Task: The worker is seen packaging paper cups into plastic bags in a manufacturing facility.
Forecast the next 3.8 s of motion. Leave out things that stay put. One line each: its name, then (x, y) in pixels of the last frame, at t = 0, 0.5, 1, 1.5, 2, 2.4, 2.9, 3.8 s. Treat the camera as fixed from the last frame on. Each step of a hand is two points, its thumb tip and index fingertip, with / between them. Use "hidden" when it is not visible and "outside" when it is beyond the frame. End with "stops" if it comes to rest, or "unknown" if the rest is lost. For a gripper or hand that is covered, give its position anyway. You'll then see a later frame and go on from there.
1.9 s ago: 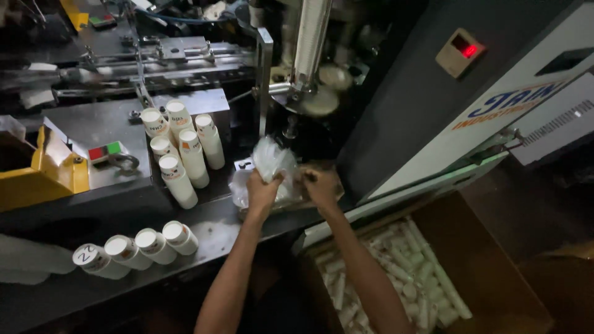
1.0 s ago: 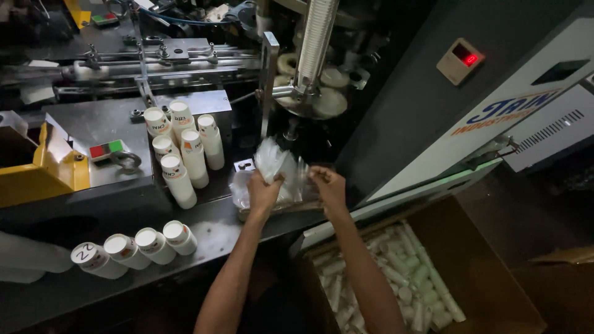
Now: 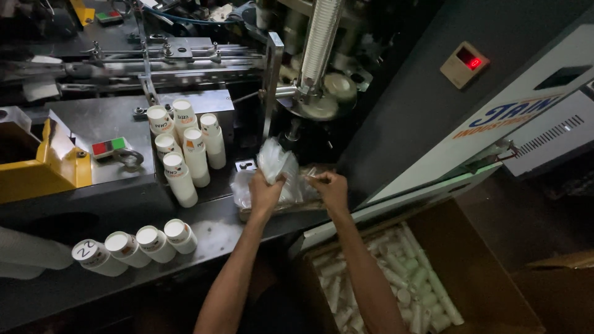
right hand: (307, 177)/(312, 181) (292, 179)/(292, 168) (284, 187)/(296, 168) (302, 180)/(305, 171) (289, 179)/(294, 172) (305, 175)/(302, 172) (307, 178)/(305, 176) (282, 184)/(296, 164)

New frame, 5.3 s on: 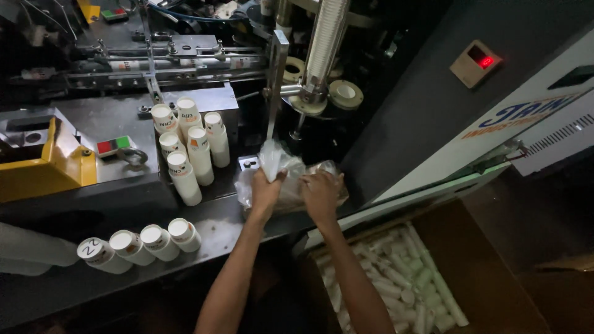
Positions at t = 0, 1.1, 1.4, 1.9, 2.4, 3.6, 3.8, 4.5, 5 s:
left hand: (285, 172)/(280, 166) (283, 171)/(277, 166) (283, 172)/(277, 167) (283, 171)/(277, 167) (284, 172)/(278, 166) (283, 173)/(276, 167) (284, 173)/(277, 166) (275, 163)/(285, 171) (279, 169)/(285, 169)
right hand: (300, 185)/(301, 181) (310, 176)/(306, 171) (303, 183)/(303, 175) (333, 169)/(324, 173) (320, 173)/(321, 180) (338, 173)/(338, 171) (325, 179)/(333, 170) (281, 187)/(310, 161) (289, 187)/(316, 159)

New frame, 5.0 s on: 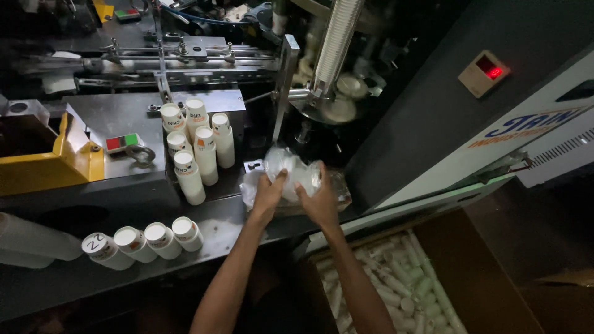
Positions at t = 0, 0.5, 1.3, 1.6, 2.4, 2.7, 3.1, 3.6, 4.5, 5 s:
right hand: (294, 189)/(321, 163) (287, 197)/(310, 163) (303, 188)/(324, 172) (288, 193)/(295, 179) (330, 171)/(324, 172) (322, 174)/(320, 175) (323, 177)/(323, 178) (289, 179)/(295, 160) (345, 173)/(344, 172) (349, 173)/(350, 174)

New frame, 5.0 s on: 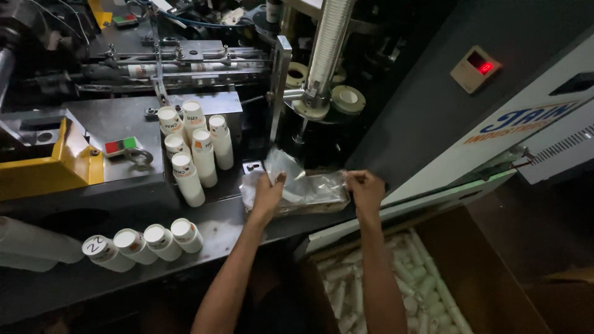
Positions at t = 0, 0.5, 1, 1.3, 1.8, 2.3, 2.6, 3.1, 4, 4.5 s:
bundle of clear plastic bags: (291, 178) (290, 178) (290, 177) (289, 177) (290, 178) (286, 175) (287, 179) (268, 168) (301, 178) (289, 196)
left hand: (285, 171)/(281, 180) (286, 173)/(284, 178) (286, 171)/(282, 183) (285, 172)/(285, 183) (286, 172)/(285, 182) (287, 179)/(283, 181) (285, 180)/(282, 175) (264, 163)/(262, 155) (291, 155)/(294, 148) (264, 176)/(260, 167)
right hand: (347, 172)/(348, 173) (347, 173)/(351, 166) (333, 180)/(344, 186) (338, 177)/(338, 180) (303, 177)/(308, 164) (303, 184)/(327, 157) (337, 190)/(335, 185) (335, 183)/(339, 176) (316, 203)/(314, 179) (340, 219)/(325, 211)

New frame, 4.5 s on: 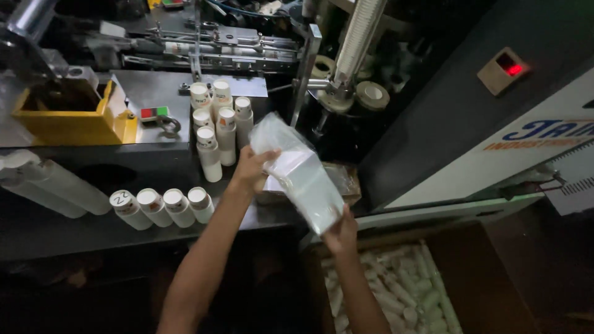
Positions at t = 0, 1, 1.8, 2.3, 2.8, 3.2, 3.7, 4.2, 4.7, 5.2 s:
bundle of clear plastic bags: (299, 174) (316, 175) (323, 184) (323, 179) (310, 183) stops
single clear plastic bag: hidden hidden hidden hidden (341, 171) (341, 170) (333, 171) (246, 262) (222, 296) (226, 198)
left hand: (277, 152)/(275, 144) (287, 167)/(280, 160) (304, 188)/(307, 183) (306, 181)/(310, 173) (346, 171)/(343, 147) (339, 171)/(340, 160) (297, 178)/(296, 175) (221, 246)/(225, 262) (209, 274)/(213, 288) (192, 226)/(189, 230)
right hand: (345, 205)/(332, 197) (344, 171)/(346, 169) (352, 175)/(361, 168) (347, 175)/(355, 179) (349, 175)/(352, 167) (348, 176)/(344, 177) (378, 176)/(375, 174) (260, 247)/(263, 236) (232, 268)/(230, 272) (215, 212)/(213, 208)

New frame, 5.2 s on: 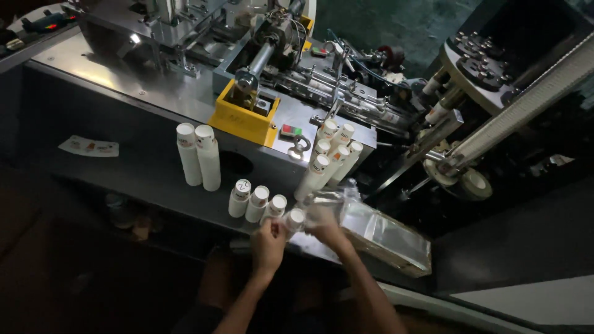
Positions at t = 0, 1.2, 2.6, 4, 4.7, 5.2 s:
short stack of white paper cups: (274, 209) (274, 209) (274, 209) (327, 280) hidden hidden
single clear plastic bag: hidden (396, 221) hidden (327, 274) hidden hidden
single clear plastic bag: hidden hidden hidden hidden (375, 221) (360, 226)
left hand: (284, 221)/(279, 223) (344, 267)/(341, 258) (313, 262)/(309, 258) (323, 265)/(314, 260) (359, 238)/(351, 214) (277, 232)/(281, 245)
right hand: (302, 217)/(300, 213) (375, 237)/(374, 231) (302, 304)/(301, 300) (317, 274)/(324, 256) (379, 217)/(380, 214) (379, 224)/(377, 221)

